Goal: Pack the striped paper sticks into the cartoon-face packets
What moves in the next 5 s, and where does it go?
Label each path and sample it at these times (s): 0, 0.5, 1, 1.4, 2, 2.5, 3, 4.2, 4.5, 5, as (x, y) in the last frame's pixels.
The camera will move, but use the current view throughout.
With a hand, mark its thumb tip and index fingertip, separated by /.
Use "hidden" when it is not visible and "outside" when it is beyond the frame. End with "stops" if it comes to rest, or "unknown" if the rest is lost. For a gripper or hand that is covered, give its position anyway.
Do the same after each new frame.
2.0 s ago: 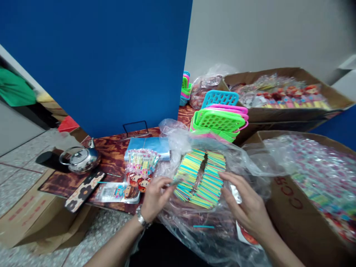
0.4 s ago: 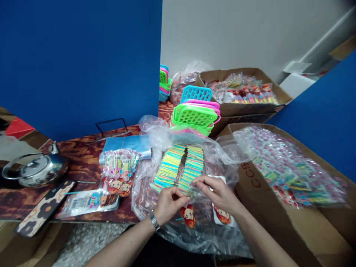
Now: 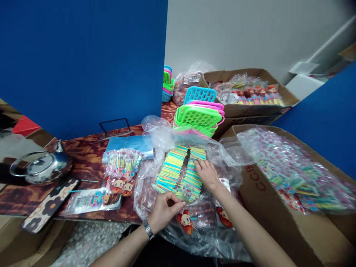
cartoon-face packet: (185, 210) (184, 210) (183, 205) (185, 195) (180, 188) (178, 191) (122, 175) (116, 175) stops
cartoon-face packet: hidden hidden hidden hidden hidden hidden (221, 203) (204, 206) (192, 211) (184, 213)
cartoon-face packet: hidden hidden hidden hidden hidden hidden hidden (223, 215) (205, 217) (205, 217)
bunch of striped paper sticks: hidden (198, 163) (198, 167) (207, 168) (182, 180) (181, 186) hidden hidden hidden hidden
left hand: (184, 202)/(179, 206) (184, 202)/(179, 206) (183, 198)/(178, 203) (183, 193)/(180, 197) (179, 190)/(180, 188) (175, 192)/(179, 189) (120, 170)/(120, 170) (176, 190)/(177, 179) (194, 203)/(194, 210) (186, 207)/(179, 207)
right hand: (199, 168)/(193, 162) (199, 165)/(196, 166) (198, 168)/(196, 170) (206, 166)/(200, 166) (200, 180)/(197, 164) (187, 188)/(182, 182) (217, 178)/(214, 172) (212, 182)/(208, 183) (199, 186)/(199, 190) (196, 169)/(195, 164)

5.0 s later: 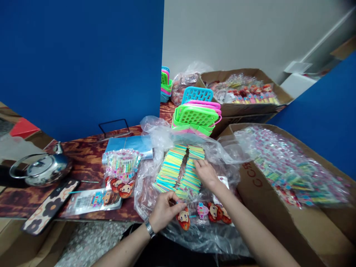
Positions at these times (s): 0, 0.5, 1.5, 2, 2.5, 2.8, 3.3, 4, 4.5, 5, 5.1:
cartoon-face packet: (184, 210) (182, 210) (180, 200) (182, 195) (179, 189) (152, 185) (102, 175) (105, 168) (104, 171) stops
cartoon-face packet: (205, 211) (205, 211) (205, 211) (205, 211) (205, 211) (205, 211) (187, 216) (190, 218) (185, 223) (176, 221) (176, 220)
bunch of striped paper sticks: hidden (196, 163) (202, 163) (195, 172) (180, 183) hidden hidden hidden hidden hidden hidden
left hand: (186, 204)/(179, 205) (184, 204)/(178, 204) (180, 195)/(175, 199) (180, 190)/(177, 193) (176, 190)/(178, 187) (148, 189)/(150, 188) (107, 167)/(103, 171) (107, 164)/(102, 159) (164, 194)/(164, 184) (183, 213)/(180, 219) (183, 214)/(179, 219)
right hand: (196, 168)/(194, 162) (198, 165)/(194, 166) (200, 158)/(197, 162) (192, 171)/(185, 171) (198, 179)/(192, 170) (195, 207)/(190, 197) (196, 205)/(194, 203) (188, 220)/(180, 203) (185, 196)/(186, 199) (189, 202)/(188, 205) (190, 203)/(188, 206)

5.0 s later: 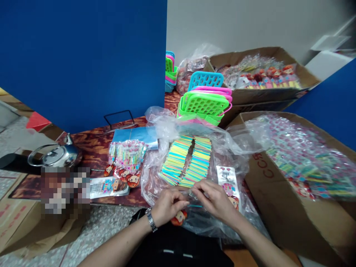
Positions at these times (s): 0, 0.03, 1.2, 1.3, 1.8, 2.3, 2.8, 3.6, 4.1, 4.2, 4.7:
cartoon-face packet: (182, 208) (182, 207) (180, 206) (181, 204) (190, 190) (188, 190) (187, 187) (135, 175) (164, 185) stops
bunch of striped paper sticks: hidden hidden (200, 167) (201, 167) (194, 174) (215, 160) (199, 164) (139, 170) (167, 183) stops
left hand: (189, 201)/(185, 206) (189, 202)/(184, 206) (184, 199)/(178, 201) (185, 197)/(178, 199) (191, 184)/(186, 186) (188, 185)/(184, 187) (187, 182)/(185, 184) (140, 177)/(140, 179) (161, 187)/(161, 186) (162, 187)/(162, 187) (164, 189)/(164, 189)
right hand: (195, 190)/(194, 193) (195, 191)/(194, 194) (203, 169)/(199, 169) (203, 168)/(200, 168) (193, 180)/(189, 179) (212, 157)/(208, 158) (196, 163)/(189, 163) (203, 172)/(198, 166) (176, 183)/(172, 178) (177, 183)/(173, 179) (175, 185)/(169, 180)

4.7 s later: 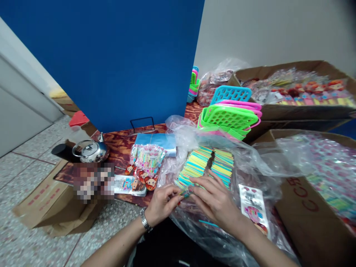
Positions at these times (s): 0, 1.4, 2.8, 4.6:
cartoon-face packet: (185, 193) hidden (133, 163) (133, 163)
cartoon-face packet: (254, 211) (255, 216) (211, 211) (209, 202)
right hand: (195, 196)/(189, 189) (250, 189)/(249, 187) (224, 192)/(217, 188) (235, 174)/(225, 173)

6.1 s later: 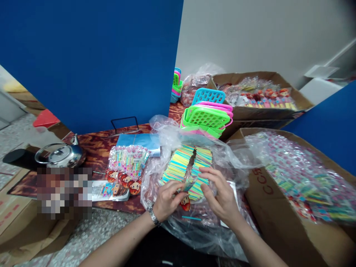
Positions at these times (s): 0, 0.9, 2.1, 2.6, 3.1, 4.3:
cartoon-face packet: (187, 190) hidden (110, 168) stops
cartoon-face packet: (230, 199) (227, 203) (203, 209) (188, 218) (187, 219) (188, 194)
bunch of striped paper sticks: hidden hidden hidden hidden (202, 168) (213, 172)
right hand: (203, 185)/(198, 175) (225, 184)/(224, 177) (210, 197)/(208, 199) (201, 172)/(198, 164) (203, 170)/(200, 170) (211, 170)/(201, 169)

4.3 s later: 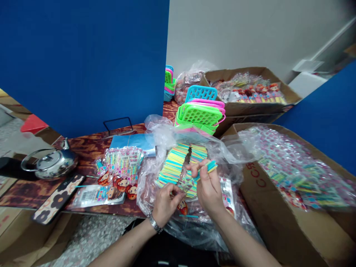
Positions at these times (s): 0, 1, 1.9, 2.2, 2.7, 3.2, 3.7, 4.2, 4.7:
cartoon-face packet: (184, 193) (174, 187) (112, 174) (108, 171) hidden hidden hidden hidden hidden
bunch of striped paper sticks: (206, 170) (177, 183) hidden hidden hidden hidden hidden hidden hidden
left hand: (183, 192)/(180, 196) (169, 192)/(172, 188) (117, 169)/(114, 166) (113, 164)/(110, 163) (99, 166)/(94, 166) (103, 167)/(101, 163) (106, 165)/(103, 159) (108, 162)/(107, 157) unknown
right hand: (204, 168)/(195, 168) (189, 189)/(182, 180) (201, 184)/(198, 174) (207, 182)/(204, 173) (147, 201)/(137, 196) (126, 196)/(120, 182) (132, 181)/(125, 175) (122, 182)/(119, 170) (130, 168)/(125, 161)

